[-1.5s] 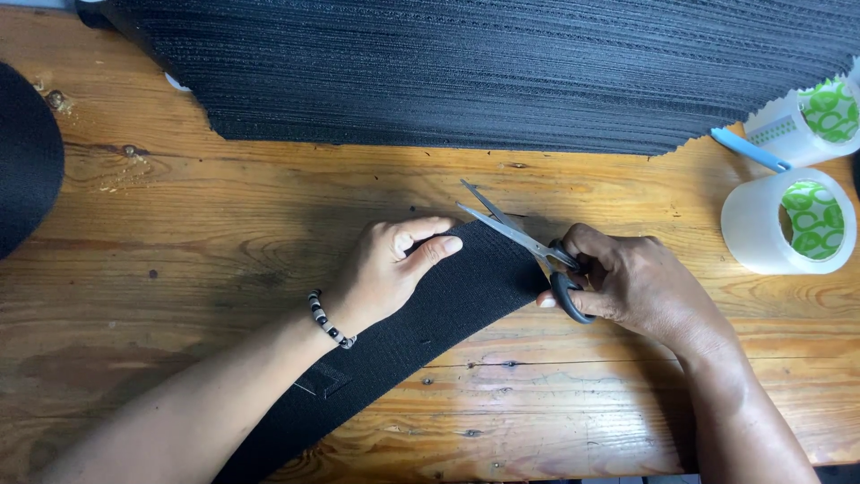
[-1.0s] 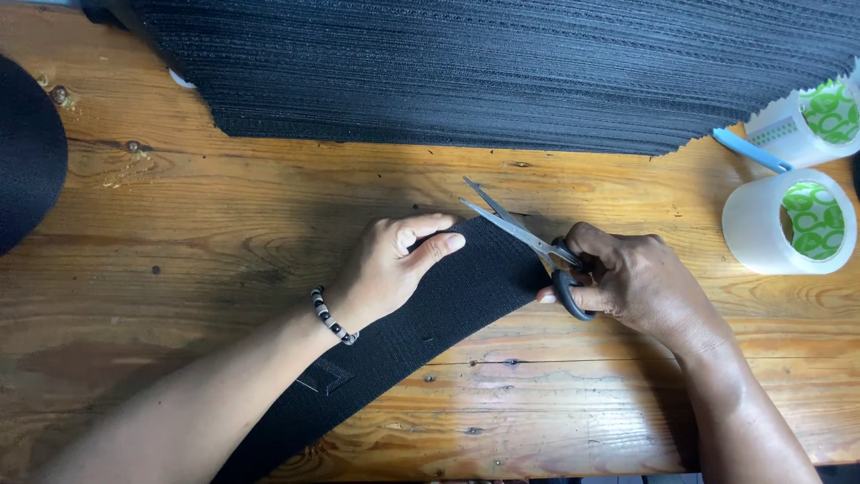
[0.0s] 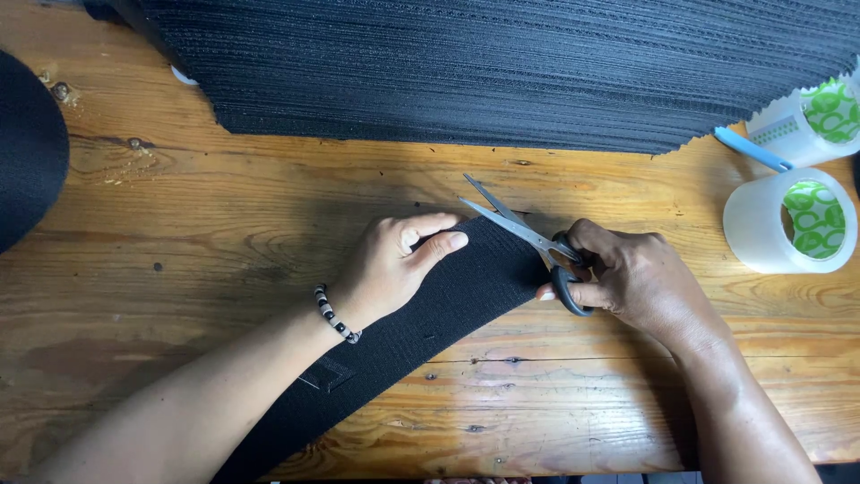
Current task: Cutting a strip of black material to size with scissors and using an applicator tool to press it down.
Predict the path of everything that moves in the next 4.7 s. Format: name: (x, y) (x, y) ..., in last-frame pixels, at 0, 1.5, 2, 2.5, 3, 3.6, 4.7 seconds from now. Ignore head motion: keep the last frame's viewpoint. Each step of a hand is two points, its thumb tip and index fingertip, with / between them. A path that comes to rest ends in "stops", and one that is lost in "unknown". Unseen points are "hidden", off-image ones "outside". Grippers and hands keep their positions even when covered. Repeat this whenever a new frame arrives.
black-handled scissors: (542, 243) (550, 243) (580, 229) (564, 243) stops
right hand: (546, 298)/(566, 255) (557, 282)/(588, 268) (592, 278)/(598, 254) (601, 289)/(591, 251) (592, 285)/(588, 248) (593, 288)/(587, 251) (577, 280)/(588, 236)

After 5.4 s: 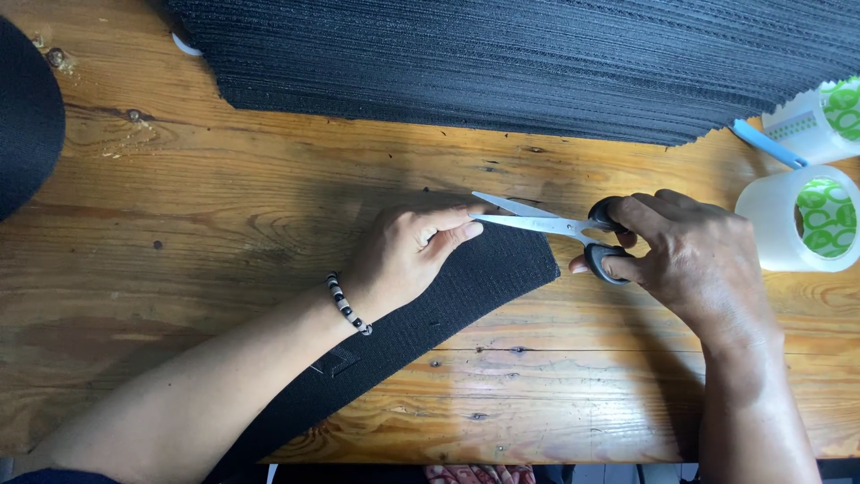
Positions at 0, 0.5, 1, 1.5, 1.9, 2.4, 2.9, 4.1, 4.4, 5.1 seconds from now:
black-handled scissors: (571, 227) (573, 224) (581, 218) (569, 230) (567, 230) (567, 229) (568, 226) (622, 192) (595, 206) (573, 221)
black strip with logo: (392, 332) (392, 332) (393, 330) (392, 331) (391, 332) (392, 332) (391, 331) (389, 332) (388, 335) (349, 346)
left hand: (477, 231)/(487, 211) (475, 231)/(485, 212) (473, 227)/(487, 208) (472, 229)/(492, 209) (471, 230)/(490, 212) (476, 230)/(490, 212) (472, 230)/(485, 216) (472, 217)/(482, 199) (476, 214)/(483, 212) (460, 218)/(472, 208)
right hand: (586, 259)/(605, 219) (592, 252)/(604, 218) (594, 266)/(613, 237) (582, 276)/(601, 225) (580, 275)/(599, 227) (587, 266)/(598, 219) (587, 263)/(607, 219) (595, 246)/(606, 221) (542, 265)/(560, 228) (528, 262)/(547, 230)

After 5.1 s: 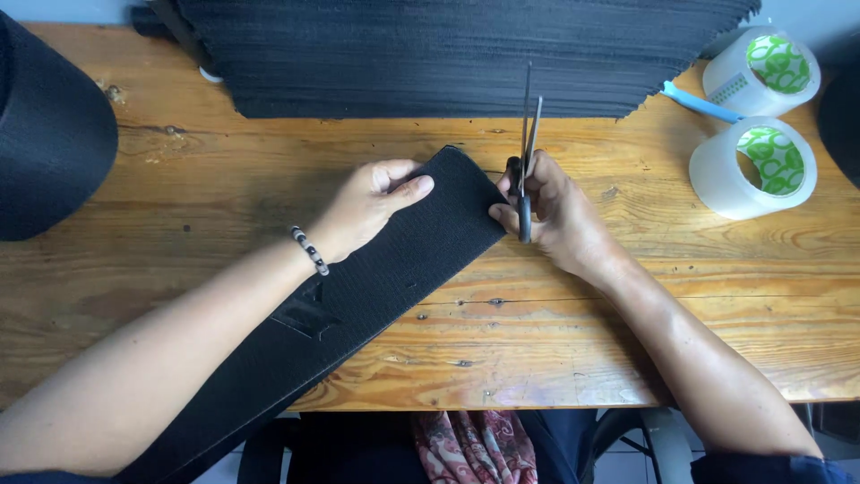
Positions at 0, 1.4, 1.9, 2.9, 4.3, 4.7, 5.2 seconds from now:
black-handled scissors: (524, 172) (569, 97) (582, 121) (572, 134) stops
black strip with logo: (343, 296) (356, 284) (367, 269) stops
left hand: (429, 179)/(441, 174) (405, 190)/(361, 221) (404, 199)/(370, 229) (399, 178)/(362, 213) (401, 158)/(398, 142) stops
right hand: (491, 212)/(504, 183) (496, 158)/(513, 124) (504, 164)/(527, 141) (502, 162)/(530, 145) (498, 157)/(527, 141) stops

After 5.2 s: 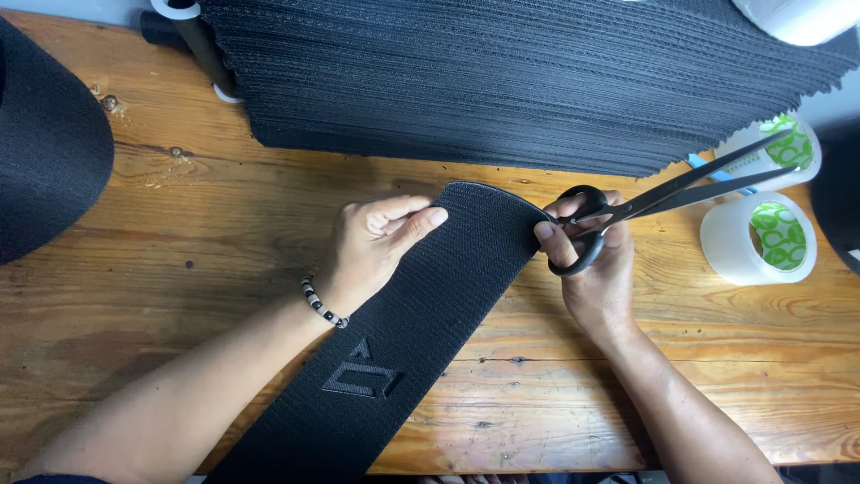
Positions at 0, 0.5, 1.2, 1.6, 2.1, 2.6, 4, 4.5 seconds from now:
black-handled scissors: (618, 212) (616, 212) (617, 214) (620, 216) (626, 225) (621, 208) (558, 225) (539, 232)
black strip with logo: (392, 336) (391, 334) (391, 333) (391, 332) (392, 330) (381, 324) (373, 308) (373, 305)
left hand: (439, 214)/(435, 199) (439, 212)/(438, 203) (439, 208)/(436, 202) (438, 207)/(437, 202) (466, 262)/(460, 234) (447, 238)/(446, 229) (428, 214)/(432, 204) (429, 217)/(430, 209)
right hand: (539, 219)/(569, 210) (538, 220)/(567, 211) (539, 218)/(570, 212) (541, 214)/(573, 210) (543, 217)/(579, 211) (537, 221)/(569, 208) (552, 276)/(563, 265) (545, 284)/(556, 267)

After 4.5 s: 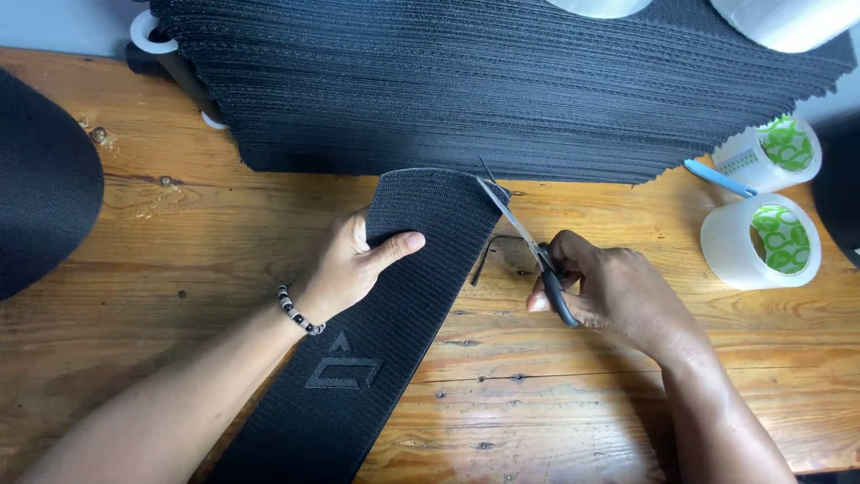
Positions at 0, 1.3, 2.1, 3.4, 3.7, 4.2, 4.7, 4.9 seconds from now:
right hand: (541, 300)/(552, 283) (533, 296)/(569, 273) (530, 291)/(574, 272) (538, 292)/(563, 274) stops

